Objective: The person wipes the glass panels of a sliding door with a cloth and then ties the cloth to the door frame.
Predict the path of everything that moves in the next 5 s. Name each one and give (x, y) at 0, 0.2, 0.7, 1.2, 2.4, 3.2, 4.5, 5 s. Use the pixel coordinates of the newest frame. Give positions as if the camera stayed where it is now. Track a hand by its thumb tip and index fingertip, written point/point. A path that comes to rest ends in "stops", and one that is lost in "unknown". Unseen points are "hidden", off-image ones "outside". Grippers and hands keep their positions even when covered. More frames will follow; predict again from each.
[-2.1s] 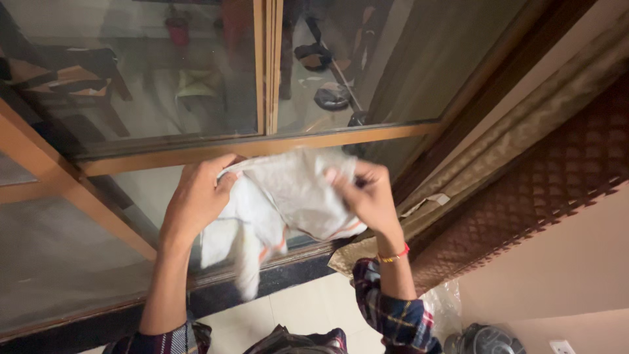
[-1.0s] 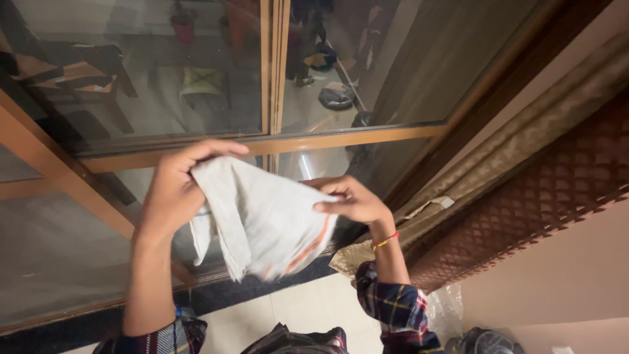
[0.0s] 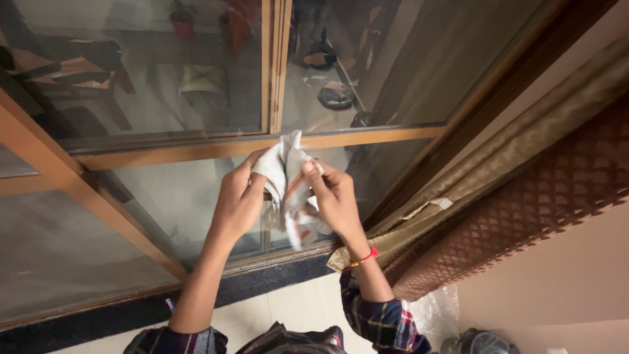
white cloth with orange stripes: (287, 182) (284, 172) (278, 187) (285, 199) (327, 102) (313, 20) (346, 9) outside
left hand: (264, 167)/(274, 148) (268, 176)/(278, 147) (253, 156)/(269, 153) (246, 135)/(274, 140) (288, 116)/(281, 104) (242, 55)/(228, 20) (245, 50)/(219, 21) (239, 56)/(219, 28)
right hand: (307, 166)/(298, 182) (281, 188)/(274, 158) (308, 168)/(304, 153) (304, 175)/(298, 182) (345, 85)/(351, 72) (292, 27)/outside (325, 21)/outside outside

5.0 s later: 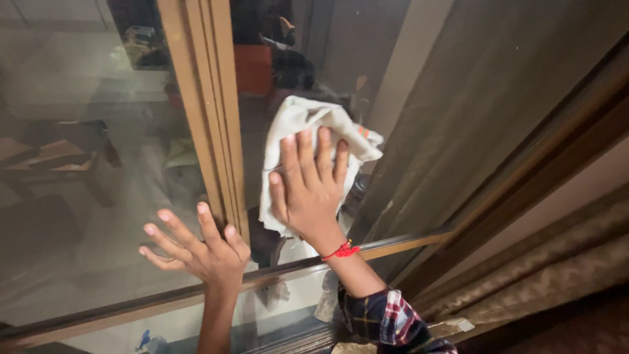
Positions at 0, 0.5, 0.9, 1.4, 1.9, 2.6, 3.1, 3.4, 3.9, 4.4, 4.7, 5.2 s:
white cloth with orange stripes: (313, 155) (290, 212) (343, 166) (304, 163) (296, 219) (284, 169) (290, 200) (295, 166) (218, 183) (272, 158) (240, 151) (258, 205)
left hand: (225, 227)/(199, 202) (221, 234)/(209, 208) (224, 237)/(212, 211) (225, 240)/(211, 213) (230, 241)/(219, 214) (203, 234)/(198, 215) (171, 223)/(144, 194) (171, 232)/(147, 204) (180, 229)/(157, 202) (185, 231)/(155, 207) (189, 233)/(162, 208) (192, 226)/(164, 199)
right hand: (277, 171)/(289, 135) (266, 222)/(271, 200) (312, 174)/(337, 142) (261, 180)/(281, 142) (265, 231)/(277, 207) (248, 183)/(262, 147) (266, 213)/(273, 189) (267, 180)/(283, 147) (189, 201)/(183, 171) (246, 172)/(257, 136) (206, 168)/(212, 127) (234, 215)/(237, 190)

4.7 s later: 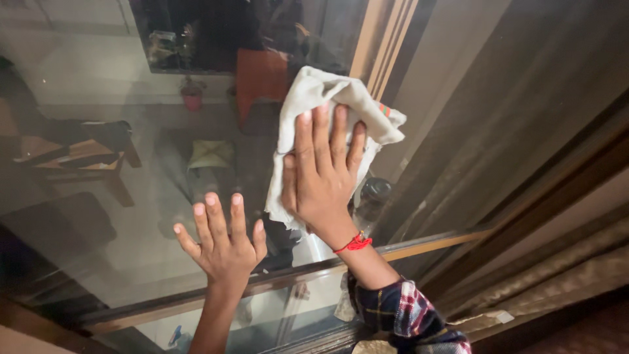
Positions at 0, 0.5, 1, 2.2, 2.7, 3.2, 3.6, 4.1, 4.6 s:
white cloth with orange stripes: (327, 138) (323, 194) (337, 155) (296, 165) (311, 185) (251, 144) (244, 176) (261, 167) (259, 166)
left hand: (258, 222)/(236, 197) (260, 215)/(239, 188) (260, 213)/(241, 184) (248, 213)/(236, 185) (229, 214)/(209, 187) (196, 210)/(169, 184) (183, 201)/(154, 176) (54, 226)/outside (69, 229)/(9, 206)
right hand: (292, 155)/(305, 114) (299, 205)/(304, 179) (309, 170)/(329, 136) (263, 187)/(268, 153) (283, 196)/(296, 165) (221, 167)/(218, 122) (225, 193)/(209, 163) (234, 186)/(232, 146) (231, 184)/(229, 144)

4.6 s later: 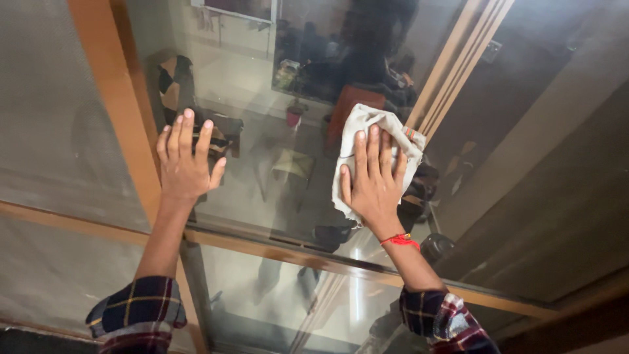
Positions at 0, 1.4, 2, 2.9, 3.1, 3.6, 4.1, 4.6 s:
white cloth with orange stripes: (375, 157) (401, 155) (374, 151) (393, 163) (381, 180) (415, 156) (413, 161) (337, 163)
left hand: (224, 155)/(208, 122) (227, 164)/(205, 128) (280, 166)/(271, 131) (330, 165)/(318, 113) (334, 170)/(328, 118) (334, 181)/(322, 132) (322, 191)/(288, 150) (312, 200)/(296, 157)
right hand: (346, 165)/(362, 131) (369, 165)/(391, 134) (344, 159)/(362, 127) (354, 176)/(384, 144) (352, 189)/(372, 160) (377, 167)/(401, 135) (381, 172)/(402, 140) (324, 176)/(317, 146)

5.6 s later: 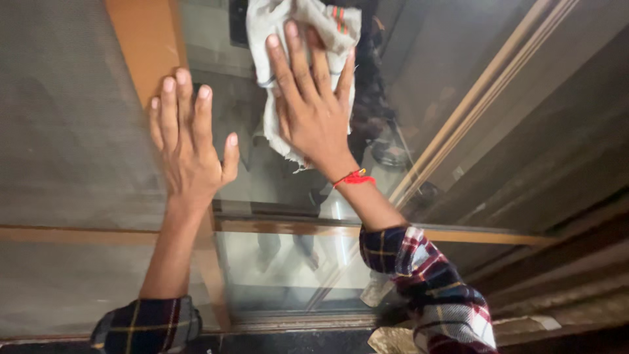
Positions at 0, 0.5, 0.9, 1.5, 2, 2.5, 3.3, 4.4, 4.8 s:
white cloth with orange stripes: (303, 69) (275, 91) (239, 117) (253, 77) (267, 79) (283, 148) (275, 134) (352, 113) (309, 139)
left hand: (230, 128)/(203, 87) (206, 122)/(169, 79) (188, 117)/(164, 80) (192, 118)/(162, 79) (191, 117)/(158, 79) (194, 118)/(157, 77) (172, 119)/(150, 74) (173, 118)/(155, 73) (184, 115)/(163, 75)
right hand: (284, 85)/(274, 40) (266, 108)/(248, 71) (220, 135)/(194, 101) (237, 99)/(214, 54) (257, 98)/(237, 59) (271, 154)/(262, 121) (264, 142)/(244, 111) (331, 125)/(338, 91) (298, 150)/(292, 119)

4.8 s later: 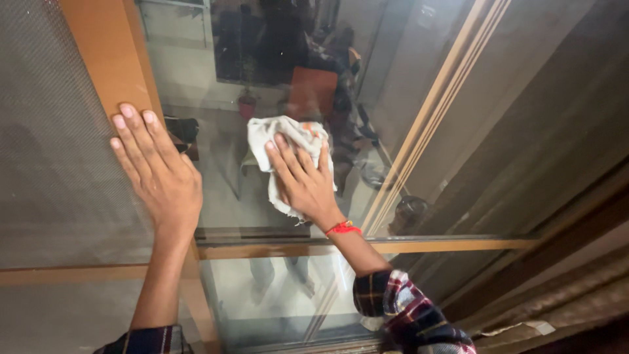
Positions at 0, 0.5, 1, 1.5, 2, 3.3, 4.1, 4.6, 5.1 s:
white cloth with orange stripes: (292, 162) (351, 132) (315, 86) (329, 122) (358, 139) (279, 117) (302, 100) (315, 147) (309, 181)
left hand: (169, 150)/(146, 115) (151, 161)/(135, 119) (160, 158)/(144, 118) (155, 162)/(139, 120) (150, 165)/(131, 120) (159, 169)/(143, 125) (160, 170)/(146, 128) (152, 174)/(132, 132) (213, 159)/(203, 126)
right hand: (283, 173)/(273, 145) (328, 148)/(335, 116) (298, 99)/(295, 61) (317, 133)/(311, 102) (347, 148)/(342, 122) (275, 127)/(254, 101) (292, 111)/(281, 74) (306, 162)/(304, 131) (306, 187)/(292, 166)

